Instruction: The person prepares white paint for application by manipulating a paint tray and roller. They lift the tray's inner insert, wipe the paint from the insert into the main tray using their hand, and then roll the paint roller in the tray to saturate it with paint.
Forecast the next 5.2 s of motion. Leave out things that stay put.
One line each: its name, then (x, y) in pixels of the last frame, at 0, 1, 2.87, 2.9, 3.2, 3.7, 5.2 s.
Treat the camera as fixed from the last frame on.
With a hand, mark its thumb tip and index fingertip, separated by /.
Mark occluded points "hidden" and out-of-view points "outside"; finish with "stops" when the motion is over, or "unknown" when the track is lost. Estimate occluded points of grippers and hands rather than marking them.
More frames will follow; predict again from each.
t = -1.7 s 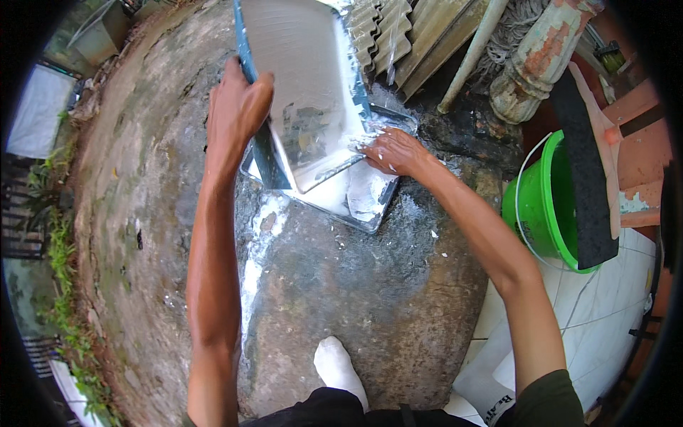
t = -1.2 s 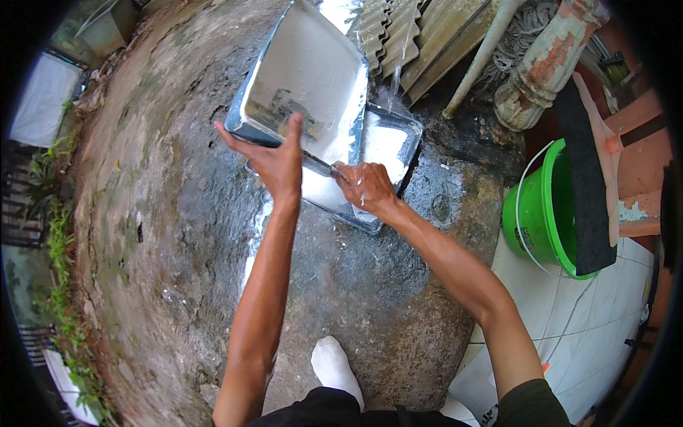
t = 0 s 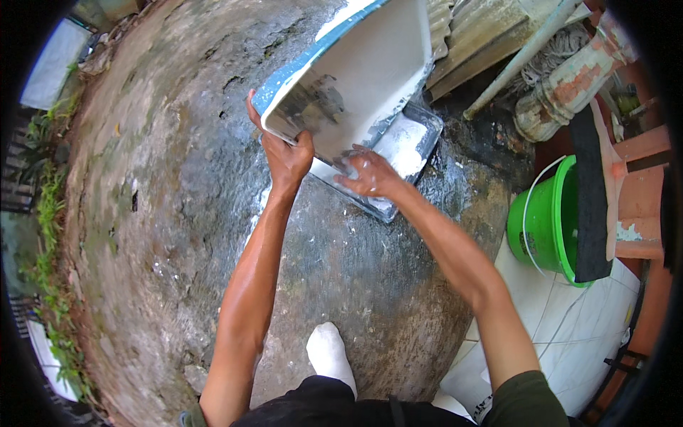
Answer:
blue paint tray coated with white paint: (347, 85) (342, 79) (352, 80) (352, 79) (333, 100) (350, 83) (471, 114)
left hand: (301, 129)/(258, 91) (294, 130)/(255, 92) (305, 132)/(249, 98) (304, 130)/(249, 98) (277, 136)/(245, 121) (292, 131)/(290, 127) (396, 131)/(407, 111)
right hand: (337, 179)/(346, 163) (387, 126)/(386, 113) (342, 185)/(340, 163) (340, 183)/(337, 160) (349, 209)/(349, 184) (436, 97)/(422, 76) (508, 166)/(510, 147)

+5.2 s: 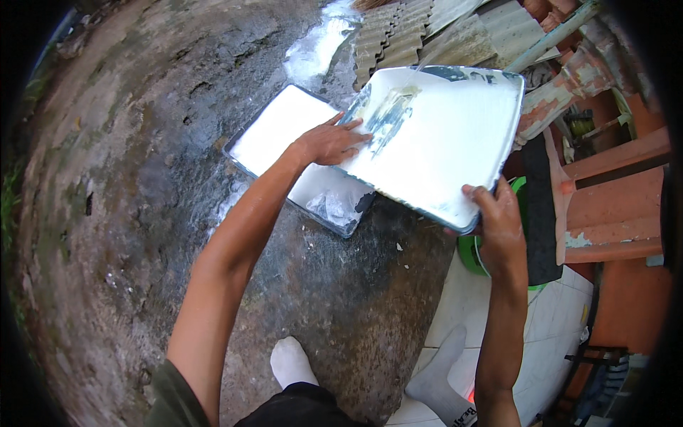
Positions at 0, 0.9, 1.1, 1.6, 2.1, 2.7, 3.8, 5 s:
blue paint tray coated with white paint: (432, 139) (395, 168) (381, 155) (368, 125) (308, 85) (329, 98) (312, 88) (275, 151)
left hand: (357, 151)/(368, 132) (290, 121)/(293, 113) (268, 124)/(284, 115) (367, 225)/(310, 175) (309, 156)/(281, 113) (308, 65)/(329, 31) (268, 70)/(281, 50) (202, 183)/(206, 165)
right hand: (468, 186)/(468, 170) (404, 209)/(392, 204) (362, 185)/(335, 190) (328, 63)/(299, 49) (350, 134)/(301, 129) (372, 159)/(351, 134) (330, 133)/(332, 115) (311, 126)/(334, 117)

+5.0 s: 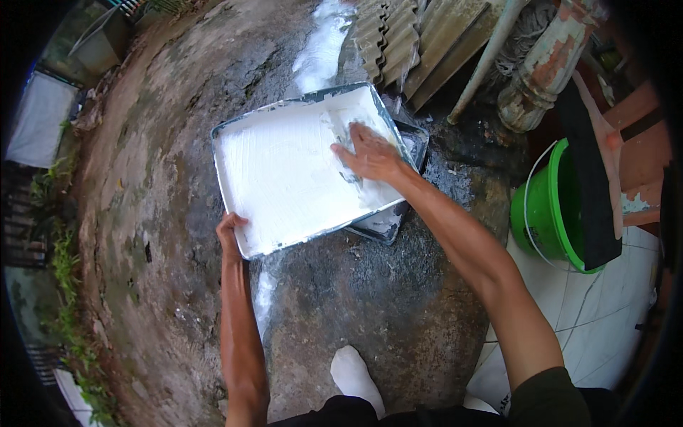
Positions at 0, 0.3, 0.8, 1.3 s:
blue paint tray coated with white paint: (304, 171) (317, 175) (334, 195) (340, 192)
left hand: (241, 219)/(242, 200) (273, 241)/(266, 216) (312, 254)/(319, 246) (327, 244)/(325, 241)
right hand: (329, 139)/(354, 121) (322, 131)/(336, 115) (324, 151)/(342, 135) (322, 147)/(340, 133)

